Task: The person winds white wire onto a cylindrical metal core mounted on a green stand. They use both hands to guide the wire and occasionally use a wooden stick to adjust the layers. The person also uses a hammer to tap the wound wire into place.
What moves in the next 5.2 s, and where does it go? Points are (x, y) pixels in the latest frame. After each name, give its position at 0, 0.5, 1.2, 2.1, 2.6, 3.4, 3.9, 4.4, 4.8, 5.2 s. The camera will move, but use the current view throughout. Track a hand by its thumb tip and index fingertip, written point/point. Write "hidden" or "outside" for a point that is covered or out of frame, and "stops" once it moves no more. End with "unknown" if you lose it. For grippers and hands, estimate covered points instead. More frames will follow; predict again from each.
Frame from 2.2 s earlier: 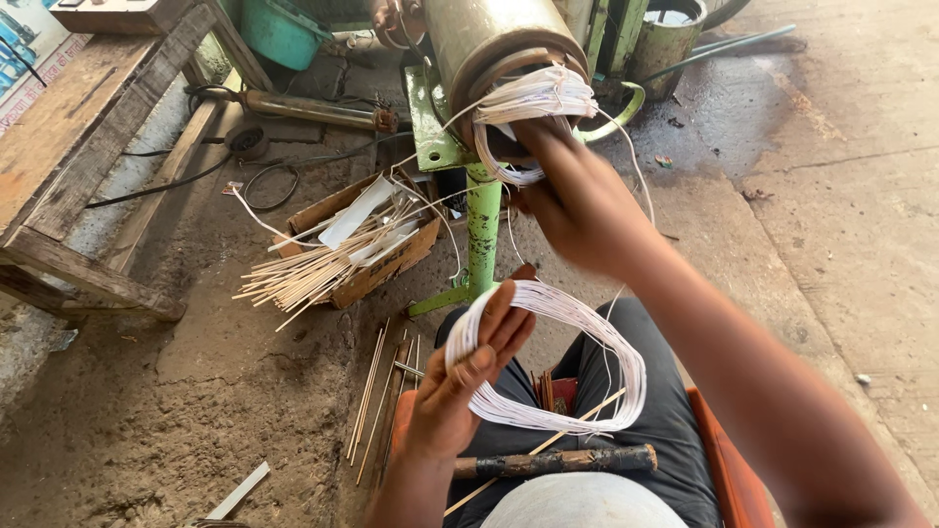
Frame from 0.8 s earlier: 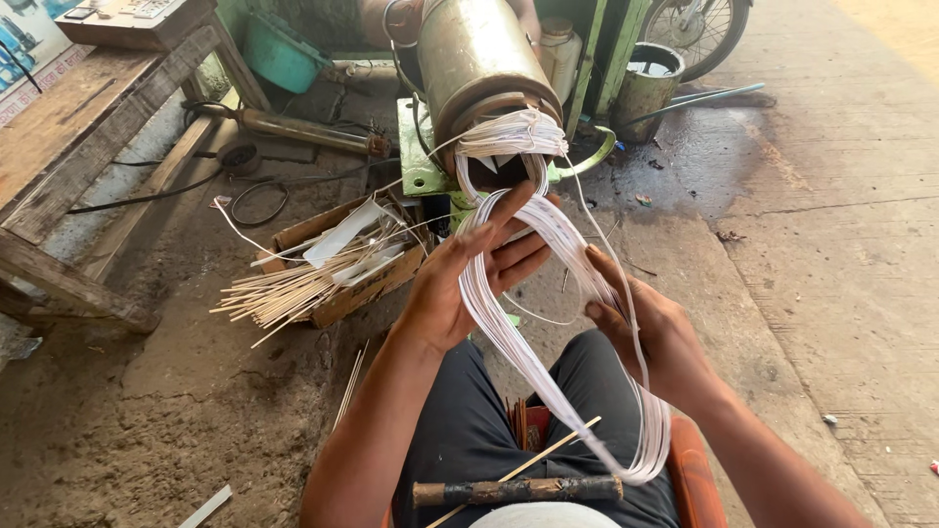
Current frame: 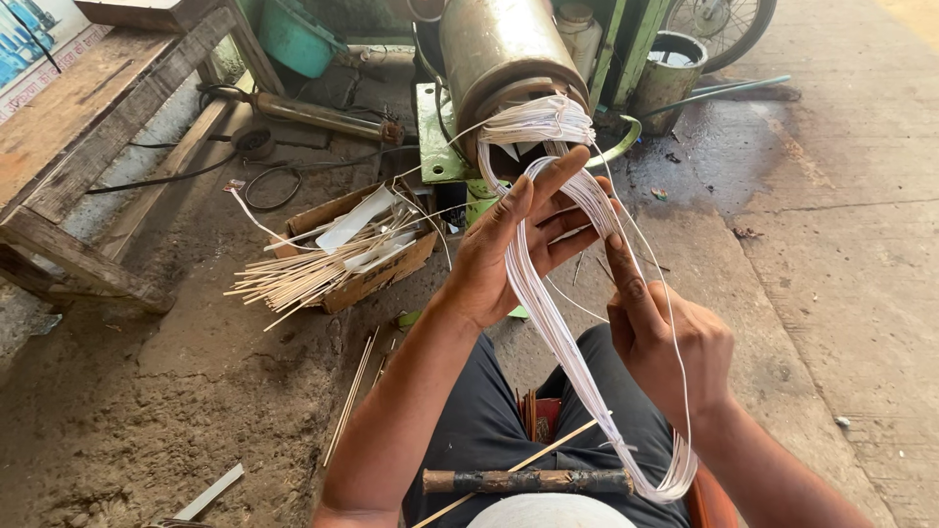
white wire coil: (594, 320) (590, 321) (581, 310) (567, 298) (560, 302) (562, 286) (553, 261) (562, 269) (547, 271) (537, 257)
left hand: (517, 186)/(577, 156) (519, 180)/(559, 143) (482, 232)/(464, 195) (499, 186)/(479, 170) (489, 195)/(478, 175) (486, 214)/(486, 197) (479, 198)/(452, 198) (502, 134)/(456, 78) (502, 165)/(462, 113) (501, 189)/(481, 182)
right hand: (617, 295)/(619, 240) (607, 274)/(604, 211) (601, 260)/(606, 201) (577, 188)/(590, 114) (574, 199)/(561, 118) (572, 195)/(563, 130) (564, 177)/(561, 158) (571, 193)/(571, 150) (565, 219)/(568, 151) (560, 186)/(559, 163)

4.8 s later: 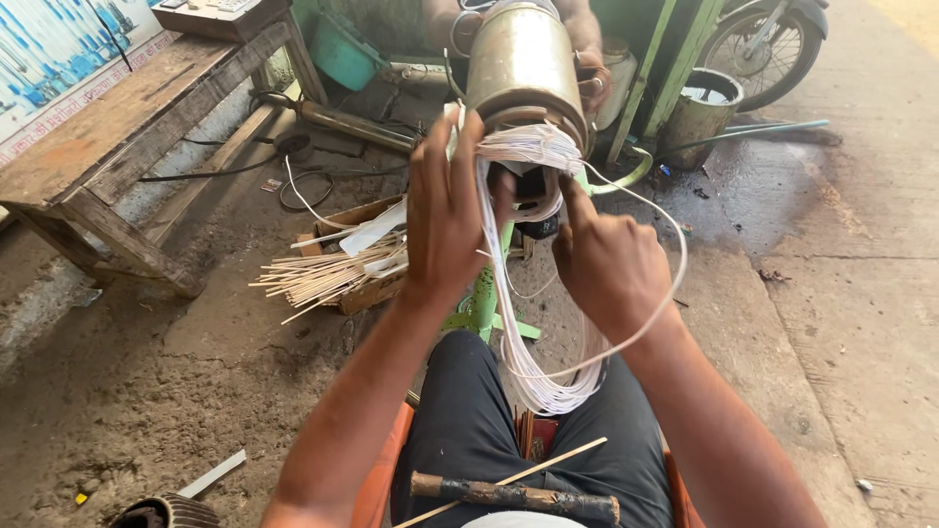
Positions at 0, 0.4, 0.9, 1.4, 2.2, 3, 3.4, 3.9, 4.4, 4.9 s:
white wire coil: (543, 279) (536, 265) (519, 275) (528, 246) (546, 265) (534, 257) (516, 261) (514, 257) (525, 244) (523, 232)
left hand: (505, 173)/(470, 120) (505, 196)/(486, 188) (501, 233)/(491, 212) (504, 178)/(489, 178) (487, 224)/(479, 223) (465, 215)/(466, 218) (517, 317)/(515, 301) (514, 329)/(510, 313) (474, 276)/(495, 257) (471, 248)/(471, 238)
right hand: (566, 231)/(574, 165) (565, 198)/(567, 177) (505, 207)/(519, 195) (484, 280)/(513, 278) (582, 241)/(570, 212) (543, 255)/(549, 209) (520, 369)/(528, 322) (535, 347)/(525, 293) (526, 343)/(530, 283) (452, 288)/(458, 269)

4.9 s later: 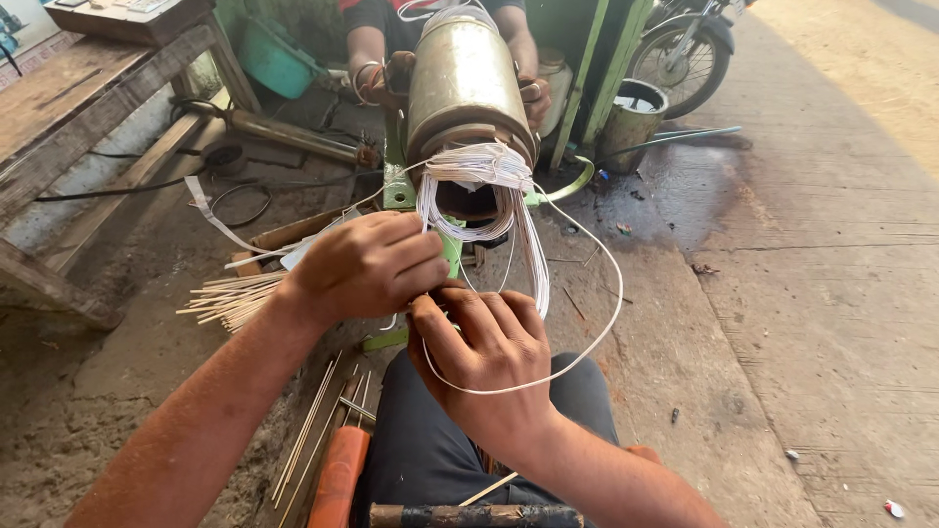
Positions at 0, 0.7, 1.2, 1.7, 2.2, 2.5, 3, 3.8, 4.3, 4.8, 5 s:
white wire coil: (484, 257) (489, 275) (480, 274) (498, 270) (491, 229) (494, 252) (500, 241) (491, 228) (452, 228) (305, 131) (533, 173)
left hand: (431, 274)/(430, 264) (464, 269)/(425, 266) (457, 277)/(437, 263) (448, 265)/(426, 255) (430, 222)/(432, 212) (443, 238)/(430, 236) (466, 251)/(424, 234) (477, 259)/(486, 234) (485, 294)/(453, 272) (260, 151)/(213, 111) (304, 155)/(271, 104)
right hand: (414, 320)/(421, 301) (452, 352)/(471, 345) (491, 355)/(494, 298) (528, 281)/(522, 221) (512, 222)/(501, 161) (502, 230)/(519, 190) (506, 257)/(507, 201) (515, 229)/(502, 177) (577, 344)/(585, 299) (600, 383)/(607, 336) (582, 325)/(592, 279)

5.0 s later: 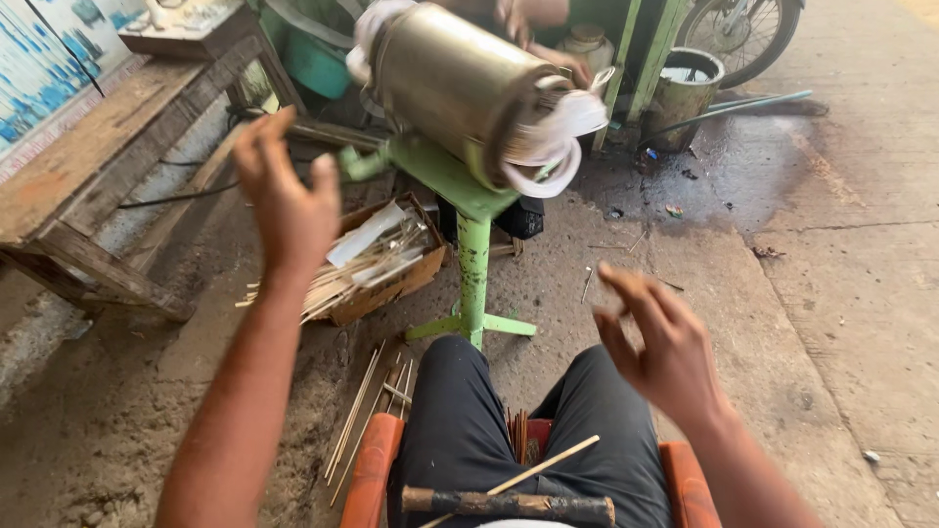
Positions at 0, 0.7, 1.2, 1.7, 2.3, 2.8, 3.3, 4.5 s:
white wire coil: (540, 164) hidden hidden (506, 205) (479, 205) (472, 210) (478, 200) (485, 205)
left hand: (320, 159)/(286, 113) (602, 98)/(537, 122) (571, 69)/(533, 101) (538, 88)/(525, 60) (470, 174)/(392, 136) (435, 165)/(402, 117) (478, 263)/(465, 228) (450, 217)/(465, 207)
right hand: (596, 318)/(603, 271) (514, 206)/(528, 211) (500, 218)/(493, 176) (497, 268)/(486, 223) (532, 184)/(525, 179) (527, 200)/(508, 189) (480, 250)/(486, 194) (518, 214)/(504, 199)

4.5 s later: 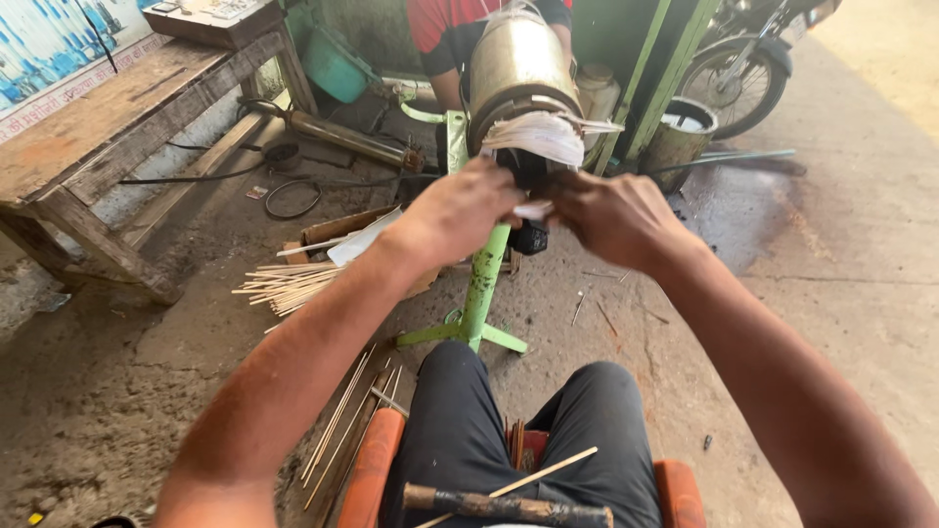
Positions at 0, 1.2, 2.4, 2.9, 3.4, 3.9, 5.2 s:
white wire coil: (528, 198) (524, 195) (523, 205) (544, 191) (536, 195) (530, 193) (538, 219)
left hand: (496, 206)/(509, 199) (444, 125)/(429, 100) (523, 299)/(508, 277) (525, 221)/(538, 202) (520, 230)/(530, 207) (513, 232)/(520, 200) (532, 234)/(546, 212)
right hand: (559, 209)/(546, 194) (534, 224)/(540, 192) (558, 261)/(558, 220) (544, 232)/(558, 190) (542, 234)/(553, 183) (543, 223)/(550, 176) (562, 226)/(565, 207)

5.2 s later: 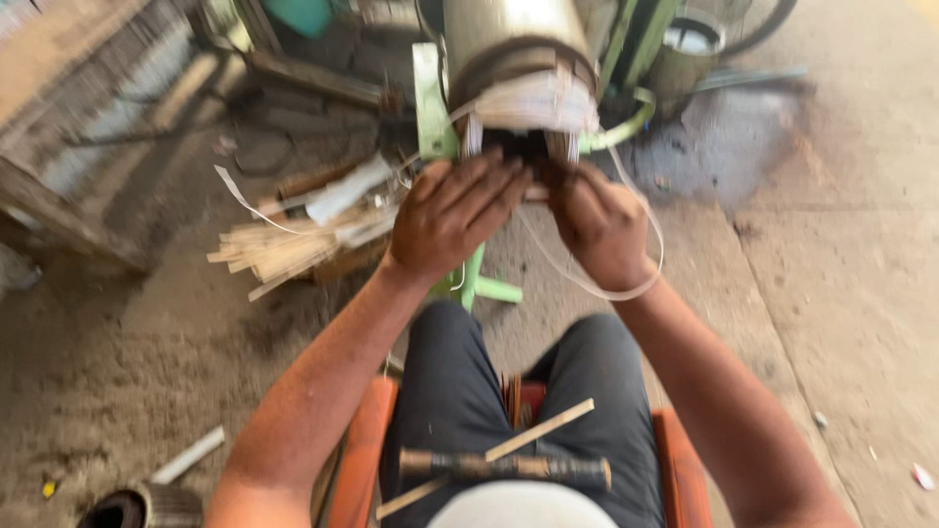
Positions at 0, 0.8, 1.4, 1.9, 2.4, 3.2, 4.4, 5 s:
thin brown stick: hidden hidden (555, 363) (612, 346) (615, 343) (605, 338) (608, 344) (621, 333)
left hand: (513, 189)/(528, 162) (441, 283)/(445, 276) (521, 343)/(516, 338) (529, 361)/(528, 355) (540, 332)/(536, 329) (533, 329)/(523, 331) (537, 370)/(520, 352) (526, 302)/(534, 313)
right hand: (547, 178)/(550, 156) (535, 372)/(529, 362) (579, 361)/(577, 349) (658, 340)/(663, 336) (661, 333)/(671, 332) (656, 334)/(667, 333) (652, 343)/(664, 339) (684, 331)/(694, 331)

